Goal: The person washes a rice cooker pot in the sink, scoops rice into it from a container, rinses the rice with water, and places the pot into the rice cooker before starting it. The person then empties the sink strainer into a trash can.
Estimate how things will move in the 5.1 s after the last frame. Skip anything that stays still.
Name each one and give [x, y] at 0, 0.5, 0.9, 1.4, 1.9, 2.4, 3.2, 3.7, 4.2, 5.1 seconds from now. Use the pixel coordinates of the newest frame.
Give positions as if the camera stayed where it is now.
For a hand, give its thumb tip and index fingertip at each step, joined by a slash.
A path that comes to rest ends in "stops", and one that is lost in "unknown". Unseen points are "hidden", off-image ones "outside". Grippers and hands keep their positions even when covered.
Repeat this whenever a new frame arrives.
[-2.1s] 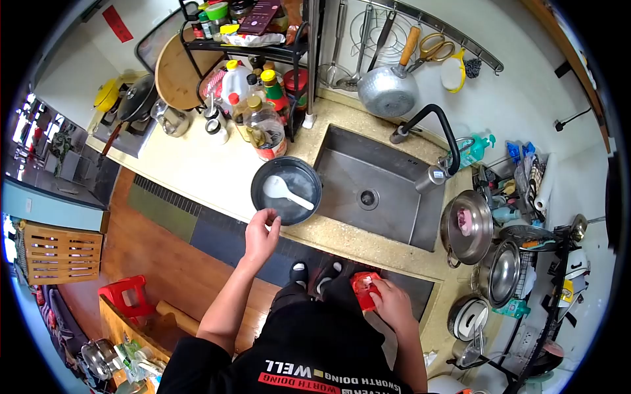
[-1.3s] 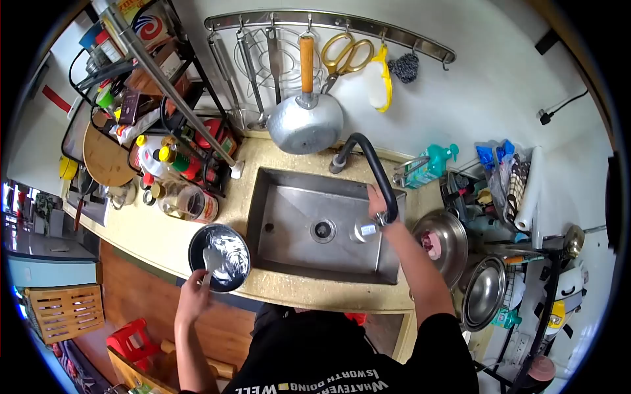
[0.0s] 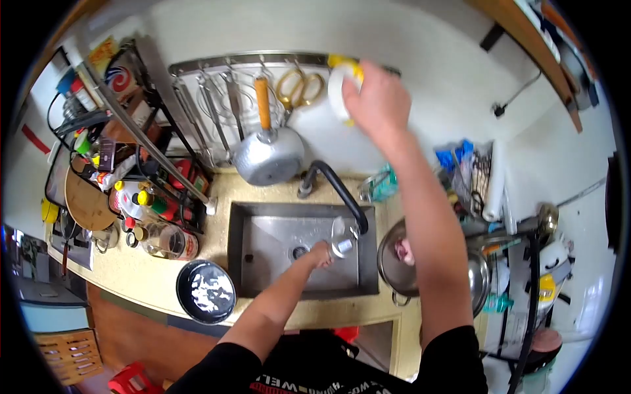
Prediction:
white rice paddle: [336, 234] [320, 252] [317, 258] [317, 257] [317, 256] [316, 256] [317, 254] [315, 257] [311, 261] [359, 281]
yellow and white sponge: [342, 91] [360, 249] [310, 247] [322, 237] [327, 235] [325, 239] [315, 243] [320, 239] [316, 252] [310, 271]
left hand: [336, 251]/[335, 255] [321, 266]/[323, 269] [318, 274]/[320, 280] [314, 271]/[318, 275] [311, 269]/[313, 274] [309, 273]/[307, 263] [316, 268]/[320, 270] [311, 269]/[313, 269] [308, 269]/[314, 270] [363, 294]/[373, 300]
right hand: [354, 80]/[362, 76] [359, 252]/[366, 250] [316, 247]/[319, 239] [325, 239]/[328, 233] [330, 232]/[328, 234] [324, 235]/[328, 238] [315, 240]/[321, 239] [319, 231]/[322, 237] [335, 232]/[323, 236] [312, 266]/[311, 268]

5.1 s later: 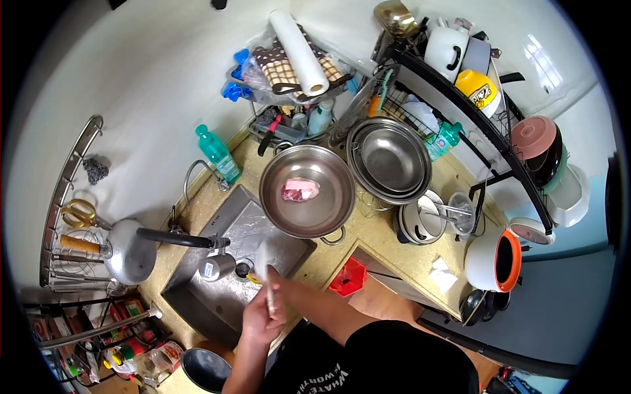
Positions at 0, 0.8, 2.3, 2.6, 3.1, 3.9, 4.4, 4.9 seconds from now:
copper rice cooker pot with black interior: [208, 368] [208, 368] [220, 319] [237, 316] [245, 323] [237, 272] [241, 275] [238, 287]
white rice paddle: [265, 271] [381, 153] stops
yellow and white sponge: [255, 279] [240, 278] [241, 329] [229, 316] [224, 317] [242, 272] [242, 259] [227, 280]
left hand: [264, 289]/[276, 286] [246, 332]/[249, 319] [237, 331]/[247, 327] [241, 319]/[262, 323] [240, 316]/[278, 334] [249, 293]/[241, 284] [250, 295]/[239, 286] [240, 309]/[237, 298]
right hand: [248, 276]/[252, 277] [233, 267]/[231, 273] [244, 336]/[235, 321] [230, 324]/[229, 309] [225, 326]/[229, 308] [241, 269]/[234, 260] [242, 260]/[242, 257] [235, 283]/[234, 281]

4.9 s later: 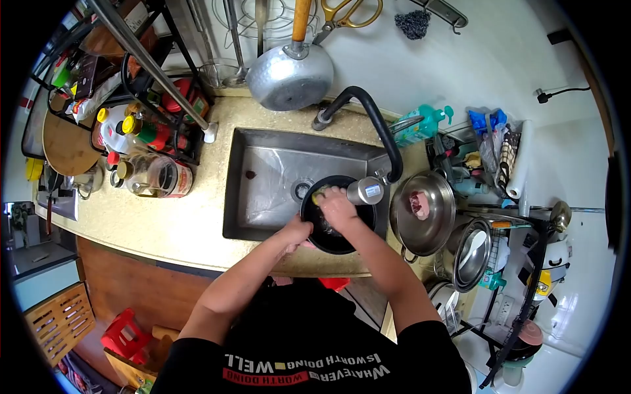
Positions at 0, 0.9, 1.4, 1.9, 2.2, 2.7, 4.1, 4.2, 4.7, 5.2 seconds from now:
copper rice cooker pot with black interior: [337, 215] [331, 223] [331, 223] [333, 224] [331, 222] [331, 222] [333, 222] [333, 222] [327, 219] [273, 200]
yellow and white sponge: [319, 195] [331, 221] [319, 207] [312, 208] hidden hidden [315, 209] [309, 209] hidden hidden
left hand: [314, 229]/[313, 217] [305, 236]/[299, 216] [303, 232]/[299, 212] [305, 233]/[299, 212] [305, 232]/[300, 213] [305, 231]/[299, 214] [310, 228]/[306, 213] [309, 224]/[306, 214] [302, 219]/[301, 212] [300, 179]/[286, 173]
right hand: [325, 205]/[323, 203] [335, 228]/[335, 227] [324, 217]/[325, 214] [312, 222]/[314, 221] [335, 240]/[335, 239] [338, 229]/[339, 229] [319, 199]/[320, 198] [310, 208]/[308, 206] [329, 247]/[338, 243] [303, 185]/[291, 184]

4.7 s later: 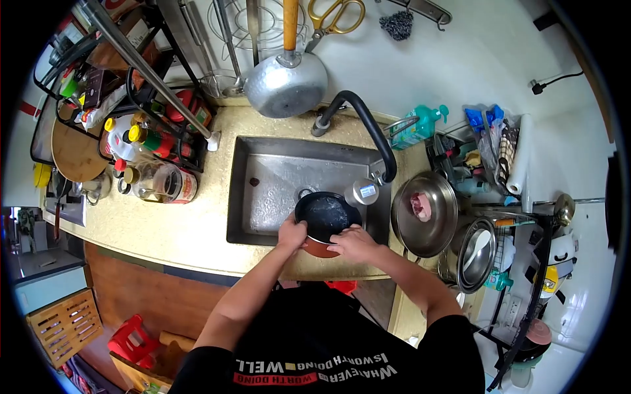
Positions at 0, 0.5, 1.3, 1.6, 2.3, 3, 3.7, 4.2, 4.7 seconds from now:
copper rice cooker pot with black interior: [327, 222] [273, 204] [329, 205] [343, 208] [327, 219] [310, 222] [316, 227] [317, 232] [318, 234]
yellow and white sponge: hidden hidden [350, 219] [344, 215] [309, 209] [306, 207] [317, 228] [308, 221] [316, 212]
left hand: [303, 222]/[302, 216] [298, 182]/[285, 178] [314, 224]/[323, 228] [322, 226]/[324, 215] [306, 239]/[308, 230] [283, 237]/[282, 228] [287, 241]/[283, 220] [287, 247]/[285, 223] [288, 248]/[286, 226]
right hand: [329, 249]/[338, 245] [303, 189]/[291, 188] [335, 243]/[339, 241] [330, 233]/[335, 231] [314, 214]/[313, 215] [310, 218]/[310, 216] [319, 231]/[320, 232] [311, 219]/[310, 220] [314, 221]/[315, 221]

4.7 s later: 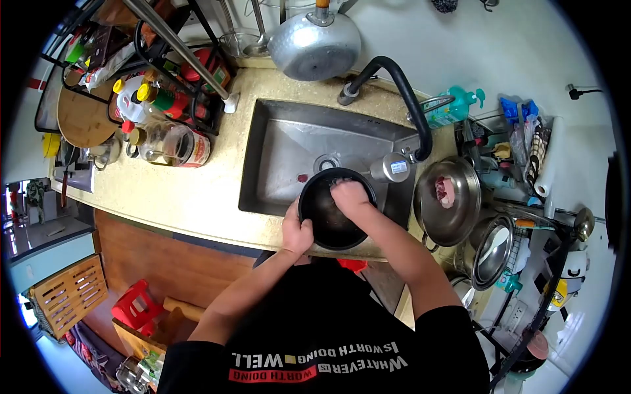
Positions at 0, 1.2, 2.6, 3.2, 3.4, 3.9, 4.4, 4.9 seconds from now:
copper rice cooker pot with black interior: [337, 209] [341, 196] [375, 161] [366, 164] [356, 166] [358, 175] [358, 179] [362, 186]
yellow and white sponge: [336, 184] [349, 177] [352, 151] [339, 162] [357, 190] [353, 155] [345, 166] [359, 166]
left hand: [304, 221]/[303, 196] [319, 215]/[315, 196] [352, 184]/[352, 175] [337, 163]/[342, 168] [331, 174]/[319, 154] [342, 196]/[340, 186] [342, 198]/[340, 187] [346, 203]/[342, 193]
right hand: [333, 194]/[335, 194] [351, 196]/[352, 194] [351, 143]/[352, 142] [338, 170]/[336, 168] [355, 193]/[354, 191] [351, 165]/[351, 163] [348, 174]/[347, 169] [356, 181]/[357, 179]

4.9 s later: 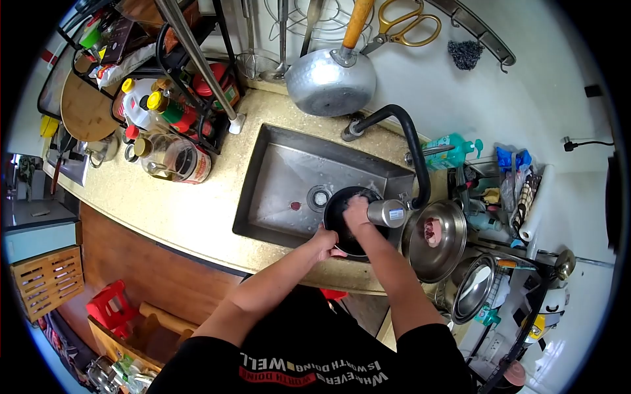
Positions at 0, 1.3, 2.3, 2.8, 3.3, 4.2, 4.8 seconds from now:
copper rice cooker pot with black interior: [355, 222] [305, 169] [306, 173] [307, 182] [334, 209] [345, 210] [348, 209]
yellow and white sponge: [353, 201] [355, 204] [356, 201] [364, 206] [329, 207] [354, 209] [351, 218]
left hand: [338, 238]/[334, 227] [266, 183]/[279, 151] [265, 174]/[280, 157] [274, 192]/[271, 164] [314, 228]/[312, 220] [322, 224]/[320, 208] [325, 223]/[322, 207]
right hand: [348, 216]/[350, 213] [367, 196]/[361, 193] [356, 191]/[358, 188] [360, 197]/[364, 195] [336, 213]/[332, 208] [347, 220]/[351, 216] [348, 227]/[351, 224]

